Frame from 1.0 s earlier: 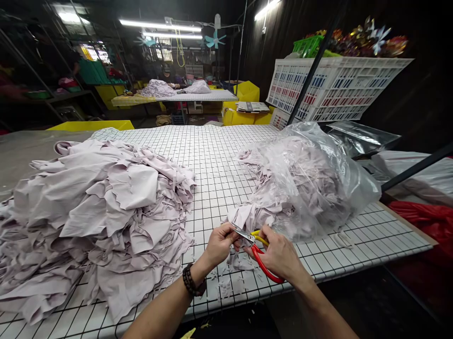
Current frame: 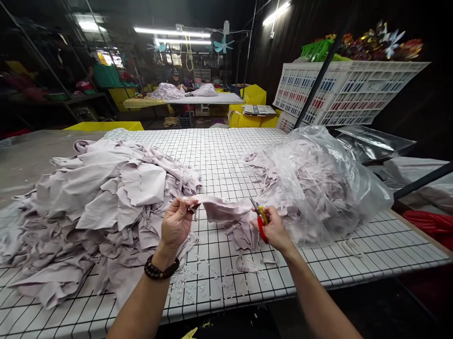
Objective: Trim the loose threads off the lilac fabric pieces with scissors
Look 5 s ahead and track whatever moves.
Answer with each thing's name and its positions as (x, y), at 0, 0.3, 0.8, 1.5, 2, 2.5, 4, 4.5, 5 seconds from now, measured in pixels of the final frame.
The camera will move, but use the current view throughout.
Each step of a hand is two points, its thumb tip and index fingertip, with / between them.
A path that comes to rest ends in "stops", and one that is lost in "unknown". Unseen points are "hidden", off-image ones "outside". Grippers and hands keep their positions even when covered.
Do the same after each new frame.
red and yellow scissors: (260, 216) (236, 219) (207, 222) (238, 241) (235, 258) (234, 236) (223, 247) (225, 248) (238, 238)
lilac fabric piece: (221, 209) (192, 239) (186, 236) (206, 239) (201, 237) (196, 234) (191, 237) (192, 235) (202, 234)
left hand: (186, 202)/(188, 204) (175, 219)/(178, 226) (153, 213)/(151, 224) (231, 199)/(227, 204) (223, 248)/(226, 259) (209, 241)/(212, 245) (206, 240)/(207, 242) (207, 239)/(208, 246) (194, 220)/(198, 225)
right hand: (253, 222)/(259, 214) (233, 223)/(238, 216) (203, 226)/(210, 220) (227, 243)/(234, 241) (225, 268)/(234, 258) (224, 241)/(231, 233) (221, 253)/(228, 242) (222, 252)/(232, 244) (231, 242)/(241, 238)

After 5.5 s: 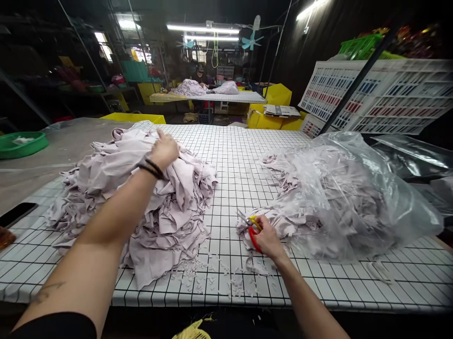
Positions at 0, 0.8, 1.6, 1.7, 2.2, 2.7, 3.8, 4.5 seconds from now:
red and yellow scissors: (251, 225) (252, 223) (251, 231) (254, 232) (260, 245) (258, 246) (281, 231) (246, 223)
lilac fabric piece: (258, 229) (261, 225) (260, 224) (260, 224) (258, 227) (256, 228) (255, 231) (217, 227)
left hand: (186, 146)/(181, 142) (237, 224)/(243, 233) (235, 228)/(238, 234) (236, 226)/(240, 234) (243, 230)/(243, 236) (243, 231)/(242, 239) (235, 226)/(236, 234) (184, 229)/(184, 231)
right hand: (251, 229)/(254, 224) (239, 224)/(250, 220) (240, 231)/(250, 225) (244, 233)/(252, 227) (255, 251)/(267, 244) (256, 250)/(265, 245) (270, 231)/(278, 230) (245, 227)/(250, 224)

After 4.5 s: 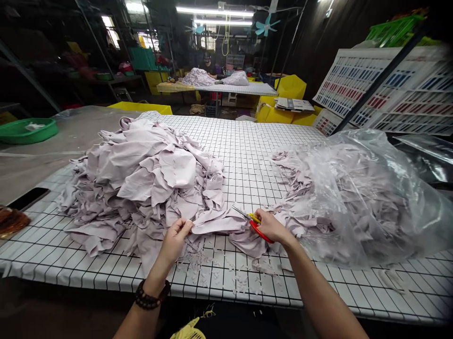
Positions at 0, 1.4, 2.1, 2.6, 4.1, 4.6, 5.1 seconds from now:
red and yellow scissors: (253, 221) (246, 231) (252, 246) (249, 246) (274, 238) (289, 244) (266, 235)
lilac fabric piece: (223, 223) (222, 229) (222, 227) (220, 227) (187, 171) (191, 175) (191, 175)
left hand: (190, 223)/(190, 225) (228, 234)/(232, 240) (232, 232)/(234, 240) (231, 234)/(232, 243) (195, 145)/(187, 144) (248, 236)/(245, 231) (266, 275)/(271, 274)
right hand: (251, 225)/(257, 222) (236, 232)/(244, 225) (248, 252)/(258, 243) (247, 251)/(255, 244) (269, 242)/(275, 237) (285, 247)/(289, 242) (260, 243)/(270, 237)

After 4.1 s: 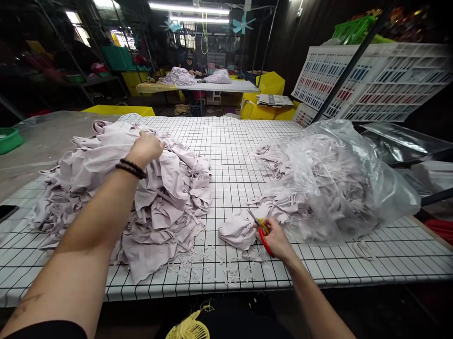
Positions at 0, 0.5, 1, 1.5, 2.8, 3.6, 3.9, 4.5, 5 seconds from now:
red and yellow scissors: (260, 228) (274, 231) (253, 225) (290, 175) (253, 224) (270, 228) (261, 234) (282, 225) (281, 226)
lilac fabric piece: (237, 232) (241, 232) (241, 235) (248, 232) (237, 228) (239, 228) (237, 228) (242, 227) (243, 225)
left hand: (176, 145)/(168, 145) (236, 229)/(234, 225) (254, 262)/(258, 261) (234, 240)/(229, 241) (222, 238)/(224, 231) (223, 250)/(218, 252) (223, 243)/(228, 261) (225, 242)/(222, 251) (231, 252)/(231, 260)
right hand: (256, 232)/(261, 227) (271, 234)/(274, 230) (248, 233)/(257, 227) (271, 184)/(278, 179) (250, 227)/(257, 225) (258, 230)/(268, 228) (252, 233)/(262, 231) (268, 222)/(270, 221) (268, 223)/(271, 223)

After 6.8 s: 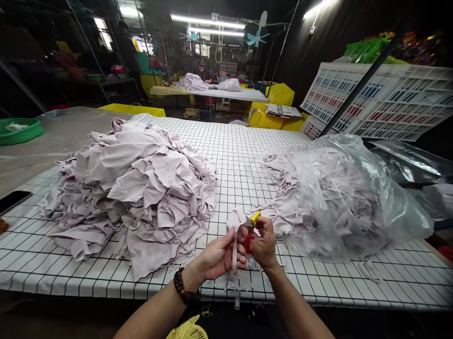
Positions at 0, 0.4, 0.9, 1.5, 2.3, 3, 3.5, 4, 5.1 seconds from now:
red and yellow scissors: (250, 227) (254, 235) (265, 251) (259, 253) (269, 251) (244, 212) (301, 221) (262, 242) (244, 237)
lilac fabric piece: (236, 235) (239, 240) (242, 242) (242, 243) (241, 245) (246, 248) (244, 221) (217, 224) (215, 227)
left hand: (231, 228)/(243, 242) (235, 234)/(239, 238) (239, 236)/(243, 242) (240, 241)/(241, 249) (238, 244)/(241, 254) (246, 274)/(235, 284) (211, 203)/(205, 215) (248, 184)/(246, 181) (226, 242)/(229, 244)
right hand: (242, 231)/(254, 223) (245, 235)/(253, 228) (257, 261)/(271, 252) (255, 259)/(267, 253) (256, 251)/(268, 251) (240, 218)/(249, 214) (282, 219)/(292, 213) (254, 245)/(261, 240) (234, 245)/(240, 244)

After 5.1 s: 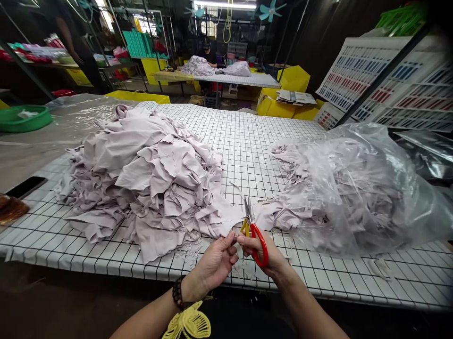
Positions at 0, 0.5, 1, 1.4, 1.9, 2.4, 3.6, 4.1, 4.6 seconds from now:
red and yellow scissors: (251, 230) (227, 213) (244, 223) (255, 232) (245, 237) (246, 240) (275, 200) (255, 238) (269, 219)
lilac fabric piece: (221, 218) (214, 221) (230, 228) (233, 229) (228, 230) (227, 231) (187, 157) stops
lilac fabric piece: hidden hidden hidden hidden hidden (268, 213) (269, 216) (283, 213) (258, 216)
left hand: (233, 233)/(235, 235) (222, 245)/(226, 242) unknown
right hand: (241, 237)/(246, 235) (222, 221)/(227, 212) (235, 228)/(244, 220) (247, 240)/(257, 230) (242, 245)/(252, 236) (243, 244)/(256, 240) (278, 201)/(281, 197) (255, 241)/(257, 233) (266, 225)/(271, 220)

